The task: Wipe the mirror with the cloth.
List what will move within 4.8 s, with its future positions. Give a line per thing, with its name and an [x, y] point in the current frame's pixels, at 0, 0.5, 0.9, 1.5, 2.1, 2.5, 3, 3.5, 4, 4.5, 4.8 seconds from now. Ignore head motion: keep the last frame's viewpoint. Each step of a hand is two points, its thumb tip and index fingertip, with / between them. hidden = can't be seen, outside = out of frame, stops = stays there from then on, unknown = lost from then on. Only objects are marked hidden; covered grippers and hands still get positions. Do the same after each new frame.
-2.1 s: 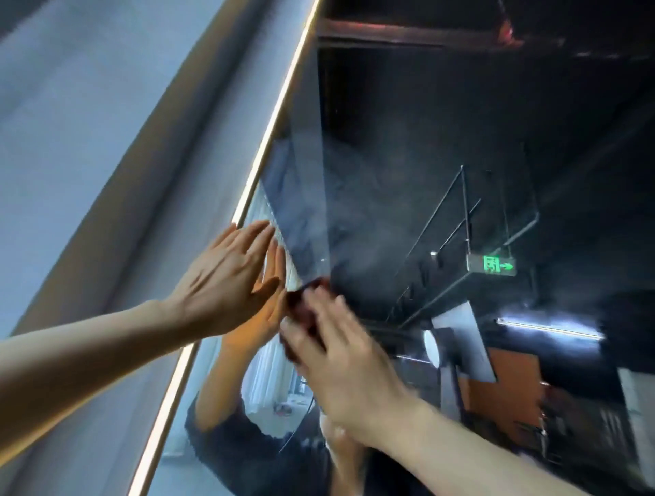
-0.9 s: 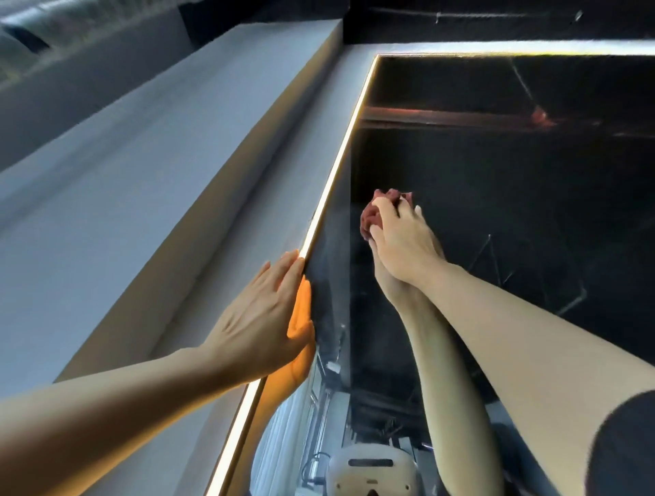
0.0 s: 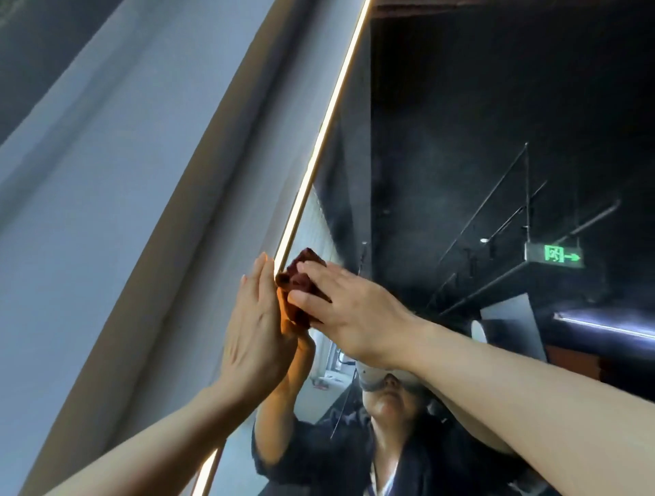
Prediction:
dark red cloth: [301, 285] [457, 197] [393, 144] [387, 358] outside outside outside outside outside outside outside
left hand: [296, 313]/[270, 254] [343, 263]/[329, 218] [319, 260]/[296, 207] outside/[284, 422] outside outside outside outside outside unknown
right hand: [310, 321]/[292, 292] [440, 222]/[450, 196] [384, 158]/[389, 132] [399, 398]/[382, 361] outside outside outside outside outside outside outside

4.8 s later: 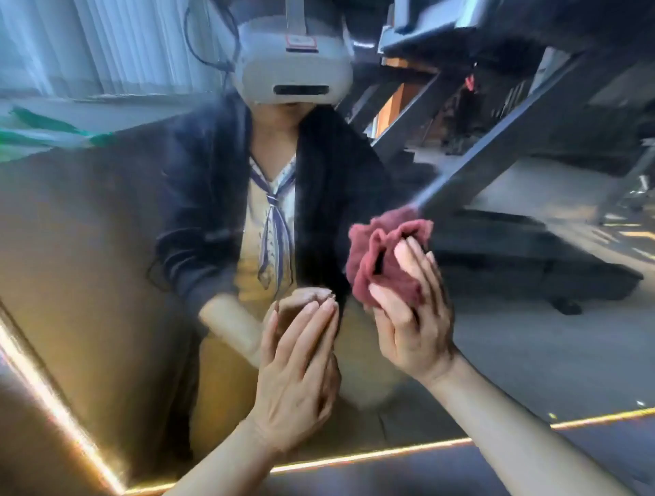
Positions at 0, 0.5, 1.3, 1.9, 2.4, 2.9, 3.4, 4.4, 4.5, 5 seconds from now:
dark red cloth: [385, 258] [371, 381] [252, 110] outside outside hidden hidden hidden hidden outside
left hand: [331, 352]/[332, 306] [329, 398]/[335, 368] [234, 182]/[193, 46] outside outside unknown
right hand: [375, 284]/[374, 269] [360, 395]/[360, 386] [229, 163]/[237, 131] outside outside unknown

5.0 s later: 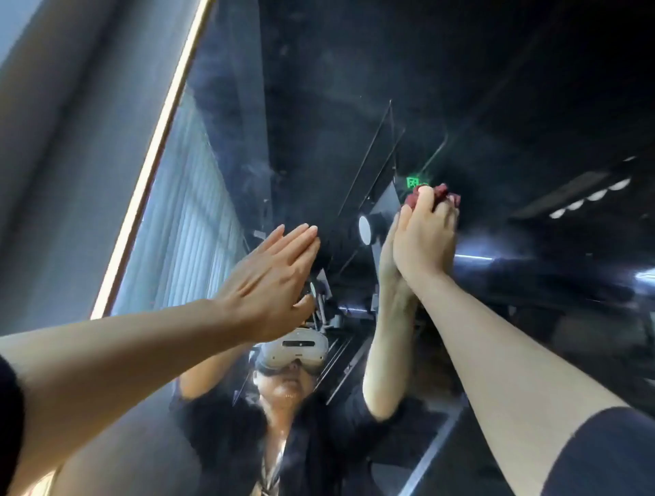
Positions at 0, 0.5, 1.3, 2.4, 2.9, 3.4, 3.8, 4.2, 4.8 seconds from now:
dark red cloth: [426, 198] [277, 173] [316, 202] outside outside outside outside [234, 354] [97, 473]
left hand: [318, 290]/[320, 232] [190, 266]/[175, 197] [223, 390]/[198, 311] outside/[209, 461] outside/[209, 473] outside/[200, 481] outside/[174, 483] outside/[103, 413] [29, 423]/[36, 359]
right hand: [409, 211]/[419, 202] [265, 191]/[267, 171] [299, 216]/[306, 204] outside outside outside outside [213, 394]/[225, 353] outside

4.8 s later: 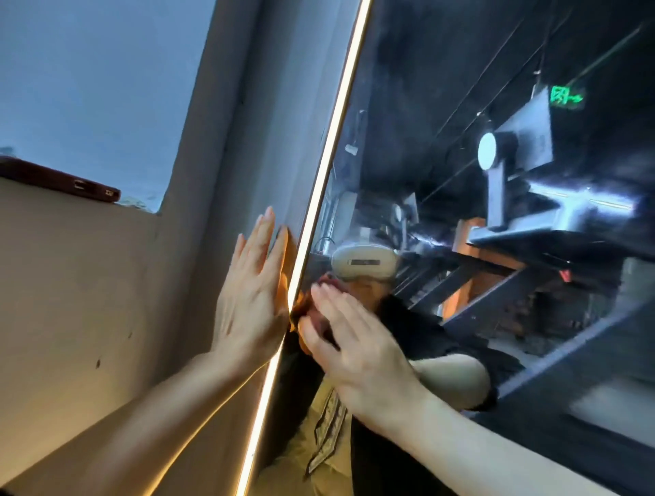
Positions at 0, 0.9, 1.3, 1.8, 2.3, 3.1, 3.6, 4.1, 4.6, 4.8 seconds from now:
dark red cloth: [319, 310] [342, 118] [416, 104] [437, 193] [461, 306] [520, 405] [505, 374] outside outside outside
left hand: [289, 260]/[280, 214] [317, 208]/[319, 158] [343, 218]/[341, 169] [372, 282]/[365, 233] [422, 357]/[426, 303] outside/[446, 446] outside/[453, 444] outside outside outside
right hand: [321, 349]/[300, 318] [337, 145]/[339, 111] [400, 127]/[413, 101] [423, 224]/[432, 196] [456, 329]/[460, 301] [505, 424]/[519, 397] [506, 394]/[509, 368] outside outside outside

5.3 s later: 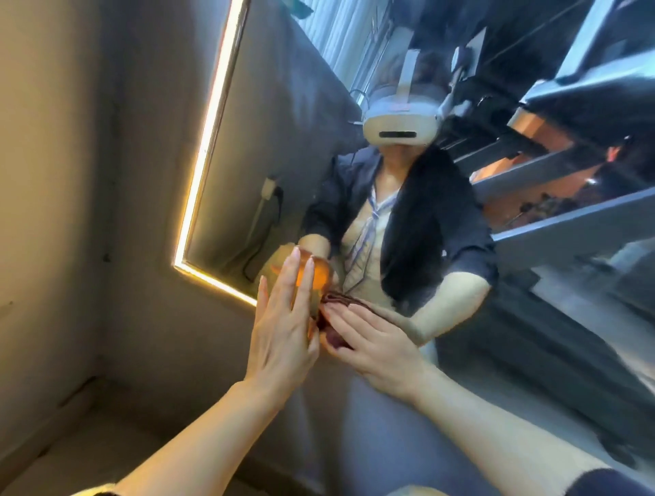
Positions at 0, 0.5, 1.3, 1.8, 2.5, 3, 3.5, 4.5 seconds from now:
dark red cloth: [337, 320] [308, 238] [365, 77] outside [422, 354] [433, 358] [495, 329] outside
left hand: [313, 325]/[307, 259] [289, 292]/[275, 229] [334, 219]/[318, 155] [523, 318]/[539, 255] [381, 402]/[398, 333] [388, 401]/[415, 345] [432, 367]/[449, 311] [610, 35]/outside
right hand: [344, 334]/[328, 325] [315, 264]/[292, 240] [357, 118]/[353, 66] outside [432, 377]/[412, 355] [443, 374]/[420, 348] [499, 348]/[472, 322] outside

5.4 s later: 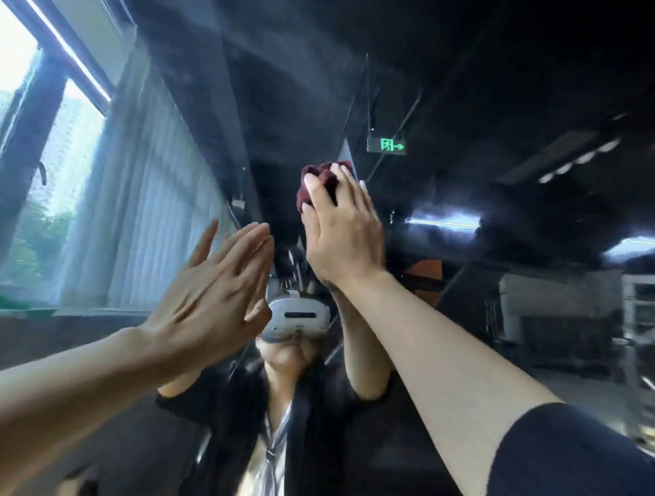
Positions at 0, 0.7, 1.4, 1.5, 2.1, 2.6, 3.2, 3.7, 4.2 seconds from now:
dark red cloth: [322, 186] [433, 268] [453, 319] [417, 319] [444, 392] [162, 426] [206, 357] [252, 352] [212, 428]
left hand: [263, 300]/[260, 240] [343, 394]/[318, 308] [303, 455]/[260, 364] [279, 469]/[226, 376] outside/[238, 396] [156, 461]/[172, 414] [233, 347]/[177, 309] [271, 346]/[221, 315] [231, 428]/[174, 399]
right hand: [314, 204]/[316, 180] [412, 278]/[421, 252] [440, 336]/[446, 311] [391, 334]/[404, 304] [435, 415]/[432, 375] [163, 453]/[160, 400] [425, 445]/[418, 386] [424, 454]/[423, 392] [418, 453]/[421, 392]

